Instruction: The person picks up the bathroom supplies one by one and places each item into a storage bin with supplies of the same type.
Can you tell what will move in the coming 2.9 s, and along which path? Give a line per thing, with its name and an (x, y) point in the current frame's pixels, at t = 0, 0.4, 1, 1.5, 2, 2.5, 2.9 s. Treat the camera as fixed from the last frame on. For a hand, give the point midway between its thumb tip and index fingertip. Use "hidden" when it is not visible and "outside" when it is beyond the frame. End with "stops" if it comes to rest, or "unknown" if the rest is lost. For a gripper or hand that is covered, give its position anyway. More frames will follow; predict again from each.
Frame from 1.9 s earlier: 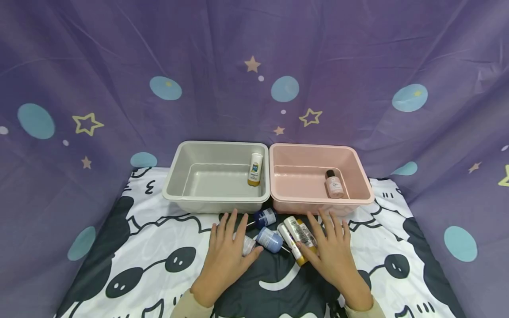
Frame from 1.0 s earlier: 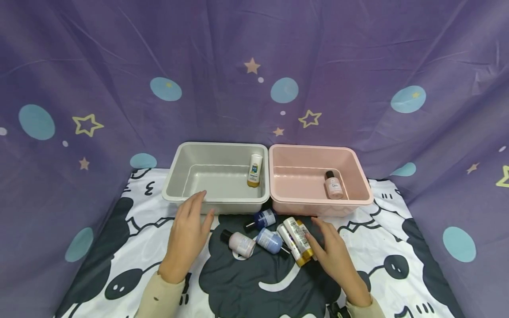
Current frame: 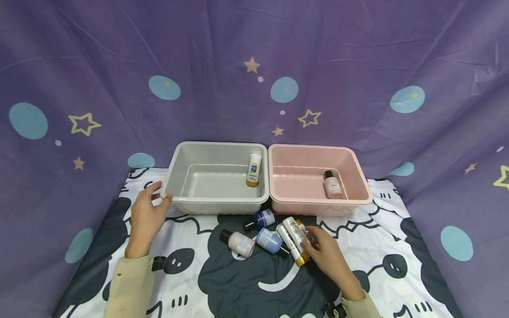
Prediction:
white tube with gold cap and blue label: (297, 237) (297, 236) (297, 235) (298, 233) (297, 217) (278, 174) (246, 148)
right hand: (297, 235) (294, 237) (293, 236) (300, 231) (301, 214) (282, 170) (250, 142)

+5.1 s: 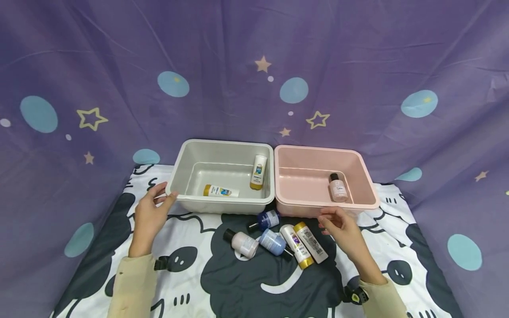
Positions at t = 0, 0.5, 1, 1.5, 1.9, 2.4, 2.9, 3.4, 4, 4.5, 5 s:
white tube with gold cap and purple label: (311, 243) (311, 243) (309, 242) (308, 243) (309, 243) (309, 242) (309, 237) (303, 216) (270, 163) (240, 152) (230, 183)
right hand: (313, 215) (310, 232) (305, 240) (304, 237) (307, 235) (305, 236) (307, 230) (302, 211) (268, 158) (235, 147) (238, 146)

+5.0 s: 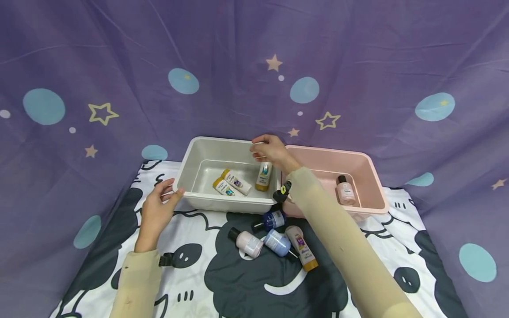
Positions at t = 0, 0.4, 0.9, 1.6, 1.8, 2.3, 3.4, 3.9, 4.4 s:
white tube with gold cap and purple label: (302, 248) (302, 248) (302, 248) (302, 248) (302, 248) (302, 249) (301, 248) (302, 244) (298, 228)
right hand: (246, 145) (262, 149) (294, 184) (306, 229) (304, 235) (299, 242) (294, 242) (298, 238) (296, 221)

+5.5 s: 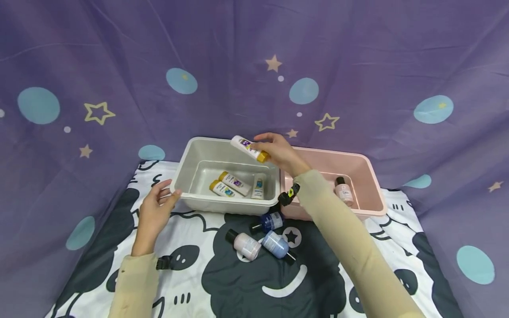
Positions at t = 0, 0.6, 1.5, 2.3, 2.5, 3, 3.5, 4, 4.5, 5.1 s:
white tube with gold cap and purple label: (250, 148) (238, 192) stops
left hand: (169, 184) (169, 184) (169, 184) (167, 190) (168, 195) (191, 209) (209, 217) (219, 223) (224, 226) (228, 230)
right hand: (246, 143) (244, 145) (269, 147) (310, 173) (316, 179) (332, 191) (347, 196) (363, 197) (378, 201) (377, 205)

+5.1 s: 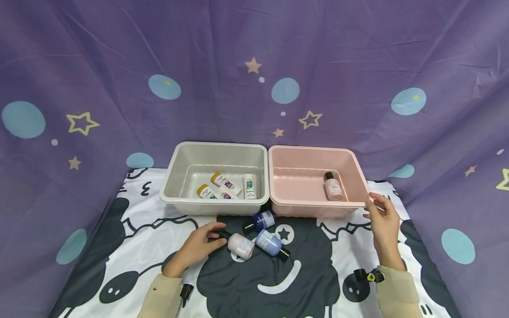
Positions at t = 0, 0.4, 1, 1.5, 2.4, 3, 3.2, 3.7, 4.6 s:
pale pink bottle with black cap: (239, 245) (239, 245) (242, 248) (245, 246) (282, 209) (313, 168) (321, 162) (321, 161) (293, 180)
left hand: (220, 232) (223, 232) (225, 233) (227, 231) (261, 197) (294, 156) (304, 149) (308, 148) (301, 152)

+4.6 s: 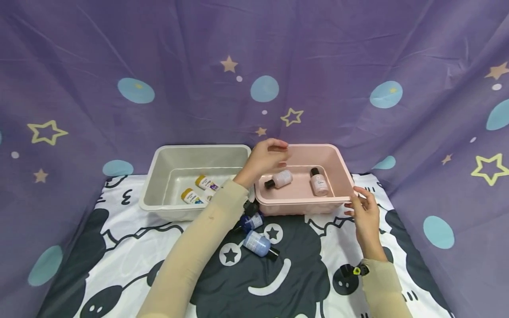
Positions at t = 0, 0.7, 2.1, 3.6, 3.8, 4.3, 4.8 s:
dark blue bottle with black cap: (251, 222) (251, 222) (249, 222) (246, 225) (246, 226) (252, 228) (262, 224)
left hand: (284, 150) (257, 183) (230, 226) (227, 223) (227, 224) (230, 225) (238, 218)

